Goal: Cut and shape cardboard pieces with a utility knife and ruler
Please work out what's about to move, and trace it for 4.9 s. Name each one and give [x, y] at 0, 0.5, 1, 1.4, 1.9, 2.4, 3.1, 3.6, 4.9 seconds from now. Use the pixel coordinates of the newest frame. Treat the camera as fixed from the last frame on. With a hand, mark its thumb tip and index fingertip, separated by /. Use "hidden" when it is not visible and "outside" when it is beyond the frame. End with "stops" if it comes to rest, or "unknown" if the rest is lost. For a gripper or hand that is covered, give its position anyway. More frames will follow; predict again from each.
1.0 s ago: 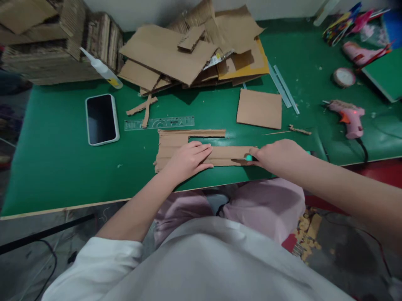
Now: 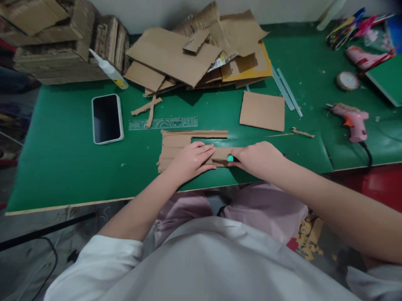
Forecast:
green and black utility knife: [245, 158] [245, 158] [245, 158] [259, 158] [282, 143] [289, 146] stops
long notched cardboard piece: [201, 151] [200, 151] [201, 151] [197, 152] [190, 147] [200, 142] [204, 152] stops
short narrow cardboard strip: hidden hidden hidden hidden [226, 155] [221, 149] [221, 174] [189, 167] [190, 165]
left hand: [216, 167]/[217, 150] [216, 167]/[216, 150] [216, 167]/[217, 150] [211, 167]/[212, 151] [205, 163]/[204, 145] [212, 160]/[210, 138] [211, 191]/[212, 169] [176, 175]/[176, 166] [168, 173]/[168, 169]
right hand: [231, 163]/[240, 158] [231, 163]/[240, 157] [232, 162]/[239, 160] [249, 161]/[253, 157] [274, 148]/[284, 143] [222, 155]/[222, 146] [232, 174]/[231, 175] [209, 168]/[207, 159] [216, 165]/[214, 159]

